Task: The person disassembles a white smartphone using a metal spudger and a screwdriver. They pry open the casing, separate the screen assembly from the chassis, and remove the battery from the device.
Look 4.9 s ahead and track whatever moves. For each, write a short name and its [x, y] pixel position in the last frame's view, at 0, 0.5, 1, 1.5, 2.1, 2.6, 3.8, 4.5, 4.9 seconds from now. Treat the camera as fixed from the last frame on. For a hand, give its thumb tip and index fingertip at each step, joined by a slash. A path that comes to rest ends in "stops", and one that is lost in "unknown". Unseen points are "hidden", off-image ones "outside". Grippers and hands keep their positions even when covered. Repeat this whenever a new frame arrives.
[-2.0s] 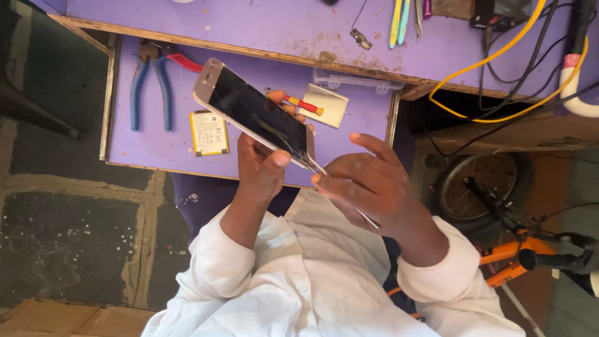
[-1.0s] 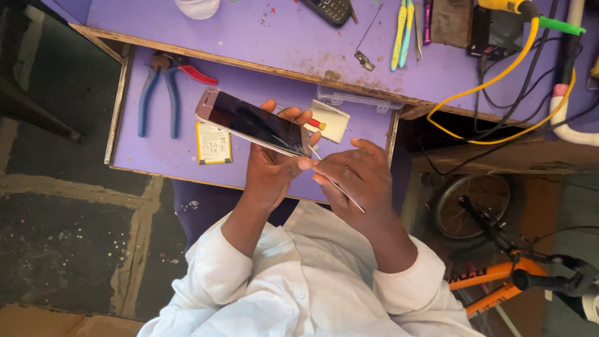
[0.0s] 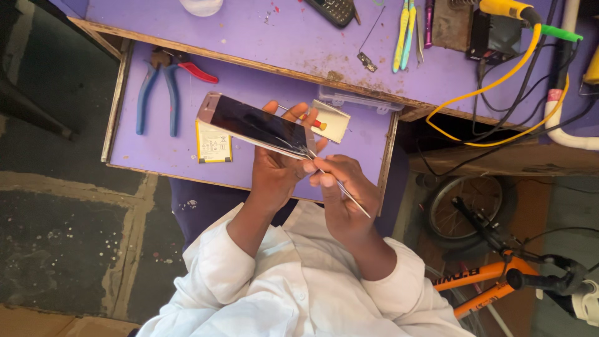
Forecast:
smartphone with cracked screen: [257, 125] [260, 125] [254, 124] [224, 123] [187, 135] [186, 138] [289, 130] [281, 132] [274, 137]
metal tweezers (prying tool): [341, 186] [337, 186] [328, 183] [310, 178] [282, 187] [277, 195] [341, 223] [330, 222] [322, 225]
clear spray bottle: [202, 7] [202, 7] [202, 7] [202, 7] [202, 7] outside [363, 187] [354, 167] [350, 183]
left hand: [315, 164]/[276, 102] [311, 163]/[278, 109] [305, 163]/[273, 110] [287, 161]/[242, 105] [252, 168]/[208, 115] [248, 173]/[205, 120] [323, 187]/[311, 128] [312, 188]/[304, 130] [304, 189]/[295, 133]
right hand: [324, 176]/[319, 160] [324, 177]/[320, 158] [333, 199]/[338, 186] [332, 199]/[332, 188] outside outside [333, 194]/[339, 182] [325, 173]/[332, 151] [324, 191]/[328, 171]

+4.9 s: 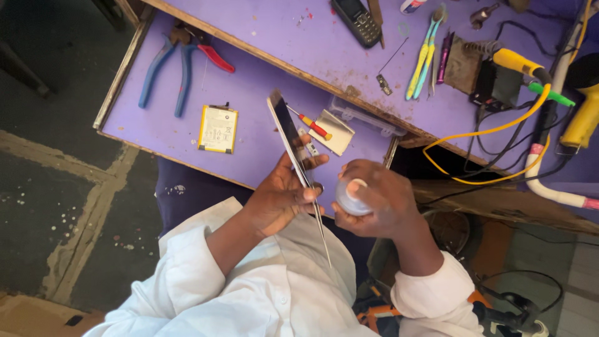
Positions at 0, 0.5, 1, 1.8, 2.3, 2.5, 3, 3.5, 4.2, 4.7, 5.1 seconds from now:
smartphone with cracked screen: [289, 138] [275, 132] [279, 144] [255, 152] [219, 131] [218, 113] [291, 122] [276, 130] [317, 105] [294, 133] [295, 139]
metal tweezers (prying tool): [322, 232] [315, 223] [318, 232] [295, 239] [276, 216] [285, 199] [349, 209] [330, 204] [351, 189] [343, 198] [355, 200]
clear spray bottle: [355, 196] [348, 213] [338, 192] outside [256, 28] stops
left hand: [313, 194]/[308, 138] [304, 188]/[296, 130] [305, 202]/[295, 136] [285, 210]/[274, 146] [262, 186]/[245, 123] [264, 167]/[242, 106] [328, 182]/[308, 113] [302, 169]/[291, 123] [297, 149]/[298, 134] [299, 134]/[297, 121] [305, 150]/[291, 115]
right hand: [332, 199]/[349, 179] [330, 211]/[339, 200] [310, 196]/[338, 171] outside unknown

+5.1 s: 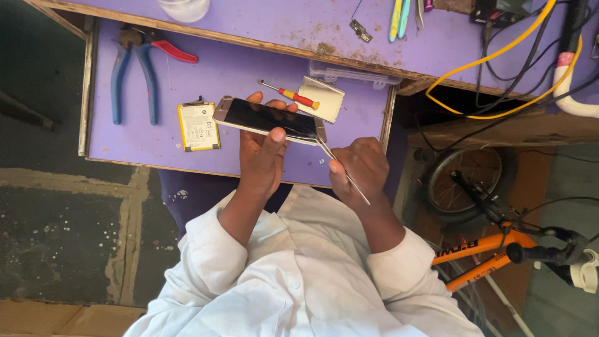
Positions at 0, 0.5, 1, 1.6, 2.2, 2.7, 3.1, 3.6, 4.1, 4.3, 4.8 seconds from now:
smartphone with cracked screen: [270, 121] [267, 126] [247, 117] [251, 123] [255, 134] [254, 133] [248, 128] [250, 120] [247, 122] [248, 125] [255, 129]
metal tweezers (prying tool): [344, 173] [334, 173] [318, 176] [314, 177] [334, 182] [328, 173] [319, 170] [317, 168] [312, 172] [312, 174] [315, 182]
left hand: [281, 131]/[261, 95] [278, 134]/[259, 102] [280, 139]/[259, 97] [269, 124]/[267, 98] [275, 138]/[273, 107] [279, 126]/[270, 107] [291, 132]/[265, 97] [292, 132]/[272, 86] [276, 136]/[268, 87] [280, 141]/[270, 89] [290, 145]/[276, 103]
right hand: [324, 158]/[331, 155] [320, 157]/[322, 157] [301, 161]/[308, 161] [294, 169]/[303, 162] [311, 171]/[317, 166] [311, 157]/[313, 157] [301, 157]/[304, 155] [299, 156]/[303, 156] [291, 160]/[298, 158] [294, 163]/[299, 161] [304, 167]/[304, 163]

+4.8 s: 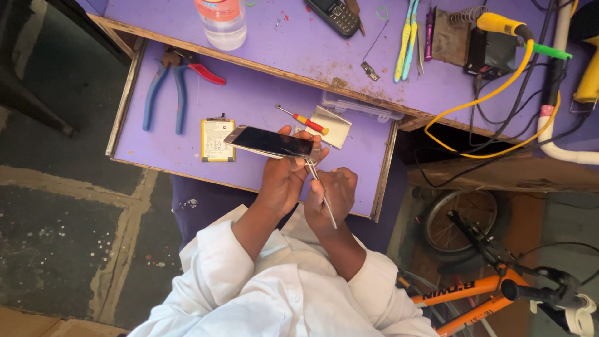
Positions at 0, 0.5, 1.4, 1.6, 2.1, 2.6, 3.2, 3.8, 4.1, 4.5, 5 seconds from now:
smartphone with cracked screen: [272, 143] [271, 147] [269, 147] [267, 146] [262, 145] [266, 146] [279, 151] [280, 147] [288, 140] [298, 146] [306, 153]
metal tweezers (prying tool): [322, 194] [335, 193] [335, 193] [332, 190] [325, 192] [330, 193] [328, 199] [319, 197] [331, 189] [318, 194] [303, 199]
left hand: [303, 160]/[293, 122] [304, 153]/[286, 124] [295, 142]/[286, 122] [301, 154]/[282, 122] [299, 162]/[279, 124] [309, 167]/[280, 127] [275, 152]/[290, 136] [286, 156]/[285, 126] [249, 146]/[264, 114] [250, 152]/[271, 125] [259, 159]/[281, 127]
right hand: [313, 179]/[314, 176] [329, 182]/[325, 182] [315, 185]/[321, 177] [312, 181]/[319, 174] [323, 190]/[314, 175] [332, 192]/[324, 179] [328, 200]/[321, 183] [319, 199]/[321, 189] [331, 189]/[333, 182] [320, 195]/[322, 188] [303, 200]/[307, 193]

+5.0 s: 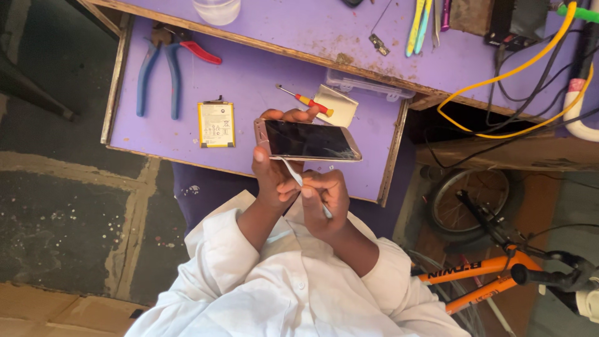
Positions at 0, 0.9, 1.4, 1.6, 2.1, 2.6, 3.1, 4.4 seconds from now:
smartphone with cracked screen: [308, 140] [306, 142] [305, 140] [303, 139] [307, 140] [314, 144] [304, 143] [320, 151]
metal tweezers (prying tool): [306, 188] [303, 189] [302, 187] [303, 184] [315, 176] [314, 182] [324, 190] [341, 190]
left hand: [257, 149]/[281, 112] [256, 156]/[277, 121] [258, 152]/[275, 121] [261, 149]/[273, 121] [266, 148]/[280, 120] [268, 146]/[287, 122] [260, 141]/[274, 127] [264, 159]/[289, 132]
right hand: [306, 190]/[310, 182] [302, 192]/[307, 184] [303, 185]/[305, 180] [305, 180]/[304, 178] [320, 165]/[312, 166] [319, 173]/[315, 172] [325, 191]/[325, 181] [353, 184]/[346, 181]

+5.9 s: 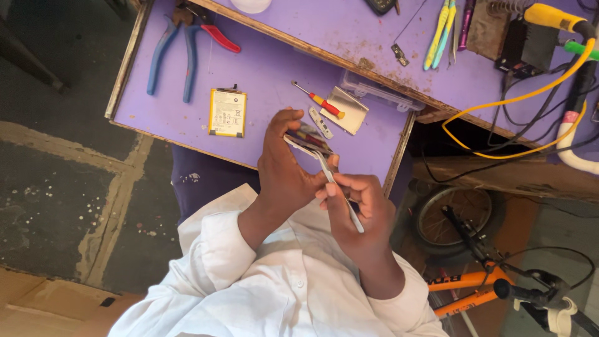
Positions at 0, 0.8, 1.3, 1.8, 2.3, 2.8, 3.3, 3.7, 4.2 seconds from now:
smartphone with cracked screen: [308, 140] [291, 135] [291, 133] [300, 131] [308, 132] [325, 130] [311, 130] [311, 132] [305, 137]
metal tweezers (prying tool): [340, 192] [308, 181] [295, 174] [302, 161] [312, 165] [372, 170] [374, 149] [372, 151] [381, 169]
left hand: [340, 159]/[294, 116] [320, 152]/[280, 126] [313, 152]/[279, 119] [325, 153]/[291, 116] [333, 156]/[297, 111] [349, 154]/[321, 112] [350, 149]/[329, 102] [344, 158]/[322, 111] [327, 165]/[298, 113]
right hand: [330, 189]/[336, 180] [301, 182]/[307, 172] [287, 178]/[294, 168] [293, 174]/[303, 167] [307, 174]/[311, 166] [358, 154]/[362, 155] [380, 143]/[374, 147] [379, 147]/[372, 149] [377, 171]/[379, 157]

